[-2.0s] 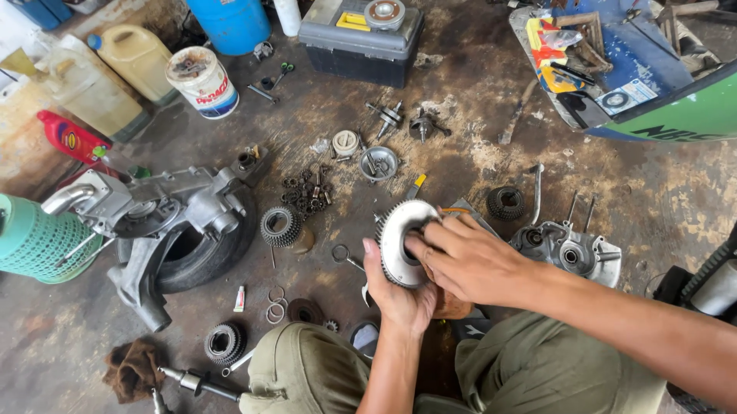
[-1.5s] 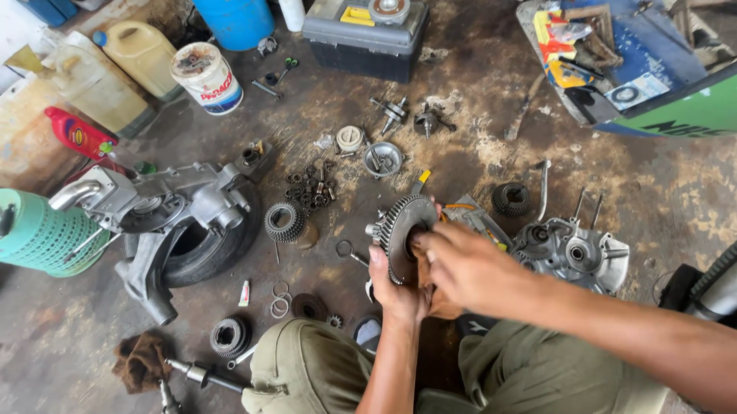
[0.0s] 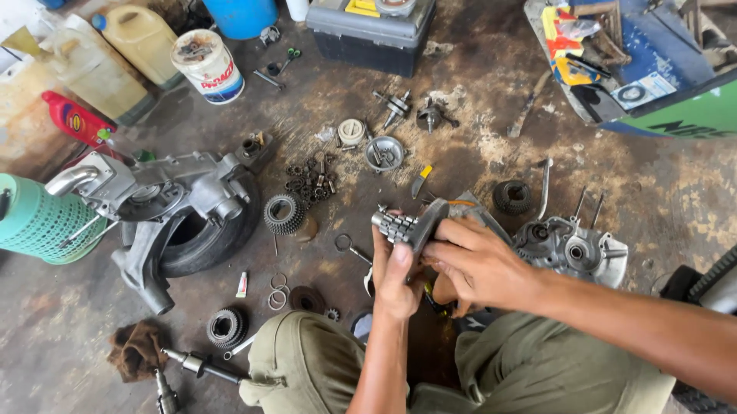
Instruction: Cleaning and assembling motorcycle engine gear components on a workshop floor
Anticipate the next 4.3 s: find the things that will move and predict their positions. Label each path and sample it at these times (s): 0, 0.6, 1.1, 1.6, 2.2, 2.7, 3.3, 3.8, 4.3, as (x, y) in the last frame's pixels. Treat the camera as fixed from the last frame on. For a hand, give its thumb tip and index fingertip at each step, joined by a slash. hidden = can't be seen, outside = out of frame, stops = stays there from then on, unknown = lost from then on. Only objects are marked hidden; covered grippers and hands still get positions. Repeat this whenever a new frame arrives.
steel cluster gear with large toothed disc: (417, 229) (412, 231) (415, 244) (435, 230) (428, 238) (429, 227) (423, 235) (421, 234) (406, 226)
orange cleaning rag: (446, 287) (453, 287) (482, 249) (473, 279) (465, 273) (463, 279) (470, 272) (477, 263) (463, 241)
left hand: (397, 250)/(397, 216) (394, 263)/(393, 213) (371, 270)/(402, 208) (384, 233)/(426, 206) (392, 237)/(413, 213) (405, 242)/(400, 212) (375, 251)/(408, 204) (370, 243)/(405, 216) (362, 229)/(393, 206)
right hand: (433, 258)/(426, 256) (434, 244)/(426, 248) (477, 237)/(471, 229) (470, 234)/(462, 226) (472, 253)/(457, 250) (448, 253)/(441, 250) (486, 234)/(471, 230) (484, 232)/(467, 231) (484, 210)/(475, 198)

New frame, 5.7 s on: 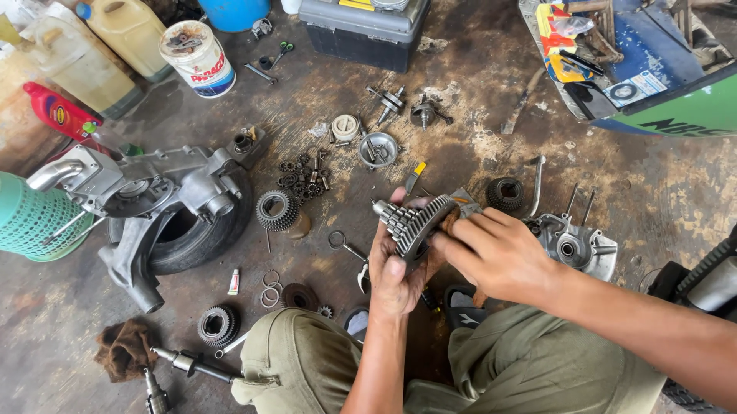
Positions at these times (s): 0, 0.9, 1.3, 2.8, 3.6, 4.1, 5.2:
steel cluster gear with large toothed disc: (417, 225) (420, 220) (422, 225) (431, 226) (439, 225) (427, 222) (410, 214)
orange cleaning rag: (470, 282) (457, 286) (470, 315) (463, 292) (461, 298) (462, 280) (467, 258)
left hand: (400, 267)/(402, 190) (410, 248)/(403, 194) (406, 258)/(405, 197) (383, 250)/(410, 192) (404, 263)/(422, 193) (416, 259)/(407, 194) (384, 242)/(390, 184)
right hand: (446, 245)/(437, 236) (439, 249)/(446, 250) (435, 252)/(430, 258) (449, 253)/(446, 243) (454, 250)/(453, 252) (447, 245)/(440, 253) (470, 212)/(455, 211)

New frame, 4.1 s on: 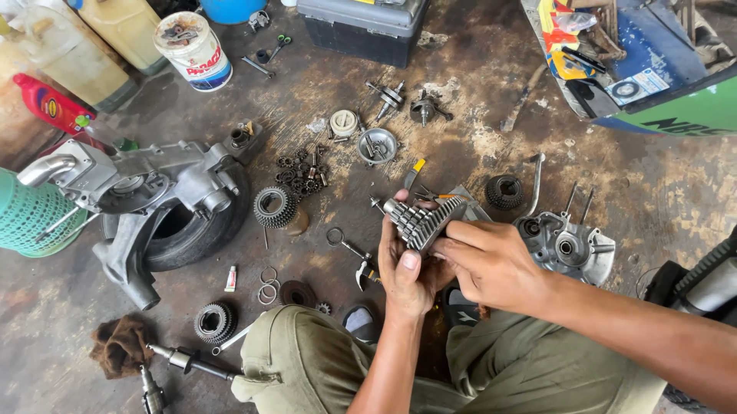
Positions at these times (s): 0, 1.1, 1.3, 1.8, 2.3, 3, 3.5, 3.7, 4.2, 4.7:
steel cluster gear with large toothed disc: (425, 223) (408, 214) (398, 231) (402, 246) (398, 222) (402, 251) (406, 245) (409, 231) (419, 229) (405, 226)
orange cleaning rag: (461, 282) (466, 259) (460, 269) (460, 292) (433, 259) (479, 257) (498, 250) (500, 259) (500, 232) (474, 219)
left hand: (414, 261)/(405, 193) (381, 243)/(388, 183) (337, 242)/(399, 188) (338, 252)/(405, 194) (341, 236)/(375, 195) (340, 251)/(408, 197) (355, 234)/(405, 197) (355, 227)/(398, 206) (365, 223)/(406, 211) (350, 219)/(392, 206)
right hand: (446, 247)/(438, 255) (468, 213)/(453, 211) (471, 260)/(461, 259) (470, 269)/(460, 269) (437, 274)/(431, 270) (496, 233)/(484, 221) (510, 223)/(503, 205) (502, 216)/(496, 201) (500, 214)/(486, 200) (494, 218)/(477, 167)

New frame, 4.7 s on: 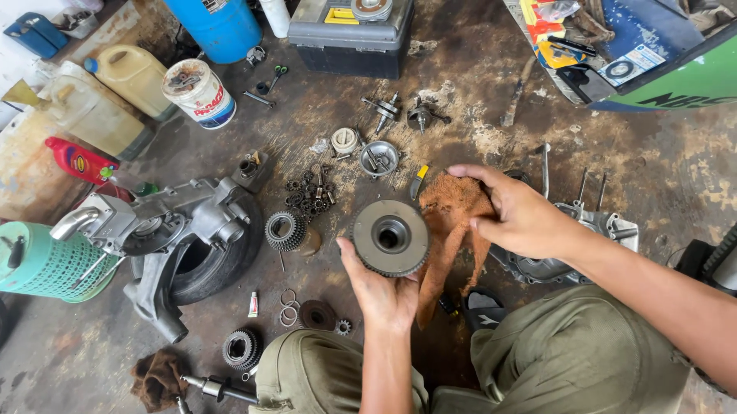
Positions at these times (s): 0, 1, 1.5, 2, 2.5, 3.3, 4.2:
steel cluster gear with large toothed disc: (390, 238) (396, 239) (411, 243) (440, 241) (421, 245) (413, 255) (415, 251)
orange cleaning rag: (454, 224) (462, 228) (465, 233) (482, 274) (484, 247) (438, 243) (430, 243)
left hand: (336, 238)/(377, 220) (344, 234)/(380, 216) (356, 222)/(393, 226) (384, 228)/(435, 240) (463, 279)/(428, 225) (462, 308)/(403, 207) (456, 282)/(424, 222)
right hand: (472, 221)/(451, 174) (503, 209)/(494, 201) (470, 190)/(466, 192) (460, 198)/(471, 202) (460, 194)/(468, 209) (442, 270)/(428, 254) (436, 263)/(438, 264)

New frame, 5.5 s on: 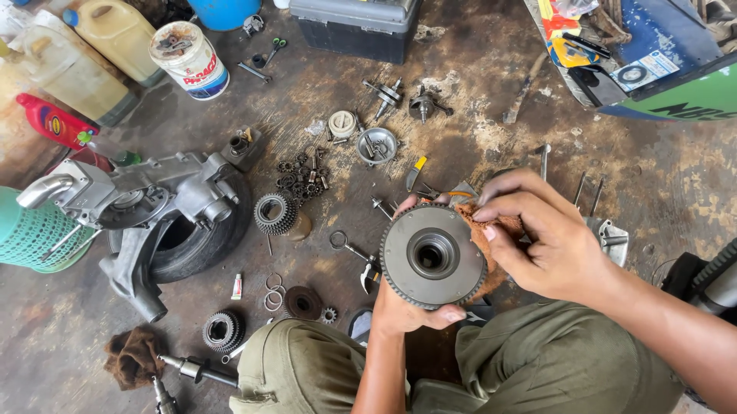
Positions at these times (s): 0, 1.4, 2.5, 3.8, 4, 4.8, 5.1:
steel cluster gear with large toothed disc: (433, 255) (440, 262) (438, 260) (436, 269) (440, 270) (438, 256) (440, 253)
orange cleaning rag: (489, 251) (502, 258) (466, 292) (494, 239) (465, 258) (465, 283) (466, 288)
left hand: (463, 313)/(416, 198) (485, 302)/(405, 217) (473, 304)/(424, 216) (486, 296)/(411, 232) (485, 292)/(419, 239) (464, 279)/(433, 225) (464, 264)/(431, 218)
right hand: (490, 229)/(480, 217) (519, 213)/(498, 208) (466, 258)/(444, 268) (503, 230)/(480, 223) (489, 261)/(464, 261) (456, 255)/(464, 270) (447, 265)/(450, 272)

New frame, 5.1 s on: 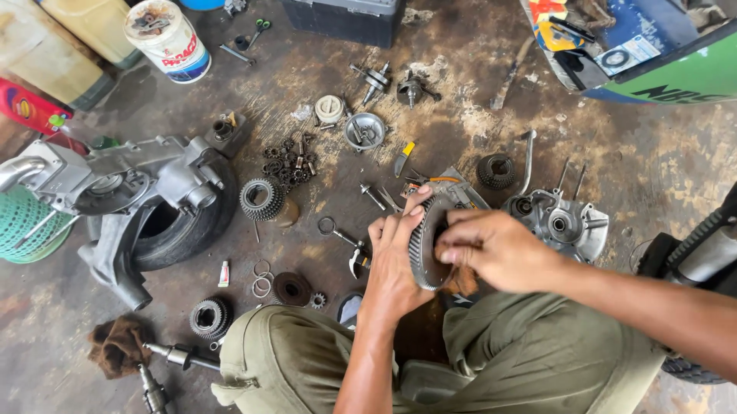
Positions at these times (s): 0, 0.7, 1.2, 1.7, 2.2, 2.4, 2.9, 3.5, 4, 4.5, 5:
steel cluster gear with large toothed disc: (433, 241) (420, 234) (426, 235) (430, 237) (440, 253) (447, 261) (443, 265) (438, 252) (443, 248) (449, 241) (443, 243)
orange cleaning rag: (461, 276) (473, 230) (462, 225) (449, 223) (437, 234) (455, 226) (503, 203) (498, 239) (497, 279) (494, 262) (468, 274)
left hand: (458, 252)/(424, 205) (474, 271)/(382, 190) (474, 280)/(386, 186) (480, 275)/(401, 195) (475, 297)/(453, 229) (461, 309)/(461, 246) (447, 311)/(442, 235) (471, 304)/(402, 201) (462, 314)/(410, 190) (425, 235)/(426, 218) (423, 229)/(421, 224)
right hand: (441, 253)/(444, 260) (482, 210)/(468, 208) (446, 229)/(437, 216) (440, 233)/(446, 227) (437, 233)/(455, 244) (439, 241)/(450, 251) (505, 182)/(505, 180) (493, 195)/(482, 180) (466, 216)/(465, 234) (472, 221)/(468, 225) (471, 226)/(467, 225)

